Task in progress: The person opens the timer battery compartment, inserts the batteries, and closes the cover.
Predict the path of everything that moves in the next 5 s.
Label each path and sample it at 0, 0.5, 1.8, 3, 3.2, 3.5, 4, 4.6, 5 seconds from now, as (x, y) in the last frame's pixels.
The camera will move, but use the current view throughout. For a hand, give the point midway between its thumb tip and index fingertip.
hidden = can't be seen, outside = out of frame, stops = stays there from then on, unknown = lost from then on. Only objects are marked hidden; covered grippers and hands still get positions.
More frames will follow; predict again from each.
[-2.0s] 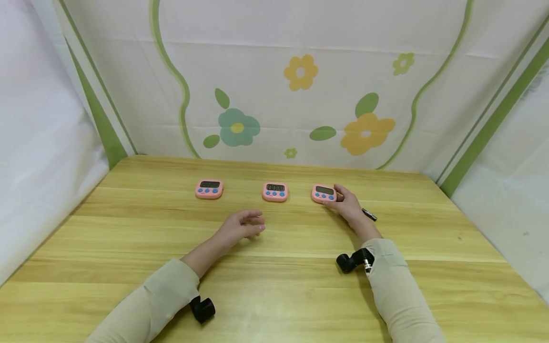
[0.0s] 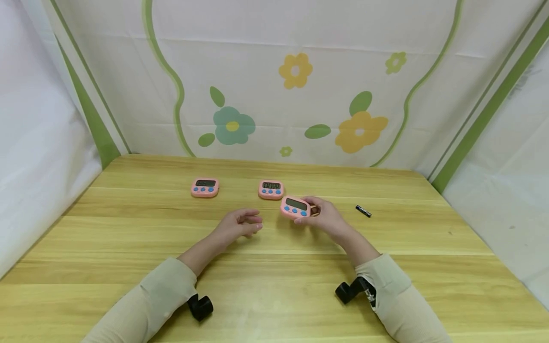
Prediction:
pink digital timer: (295, 208) (280, 222) (276, 222) (277, 232) stops
left hand: (259, 219) (268, 222) (268, 221) (272, 228) stops
right hand: (297, 211) (282, 225) (284, 215) (283, 225) stops

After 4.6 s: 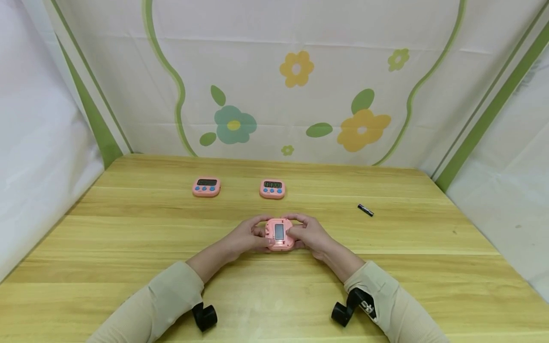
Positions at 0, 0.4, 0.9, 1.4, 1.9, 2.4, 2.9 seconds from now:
pink battery cover: (289, 233) (290, 232) (291, 228) (297, 225) (312, 206) (318, 205) (320, 205)
right hand: (284, 228) (285, 226) (287, 223) (297, 218) (321, 203) (328, 202) (330, 202)

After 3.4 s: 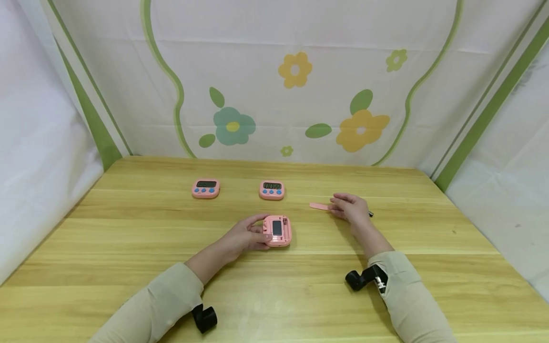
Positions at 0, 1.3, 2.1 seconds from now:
right hand: (336, 198) (366, 209) (367, 210)

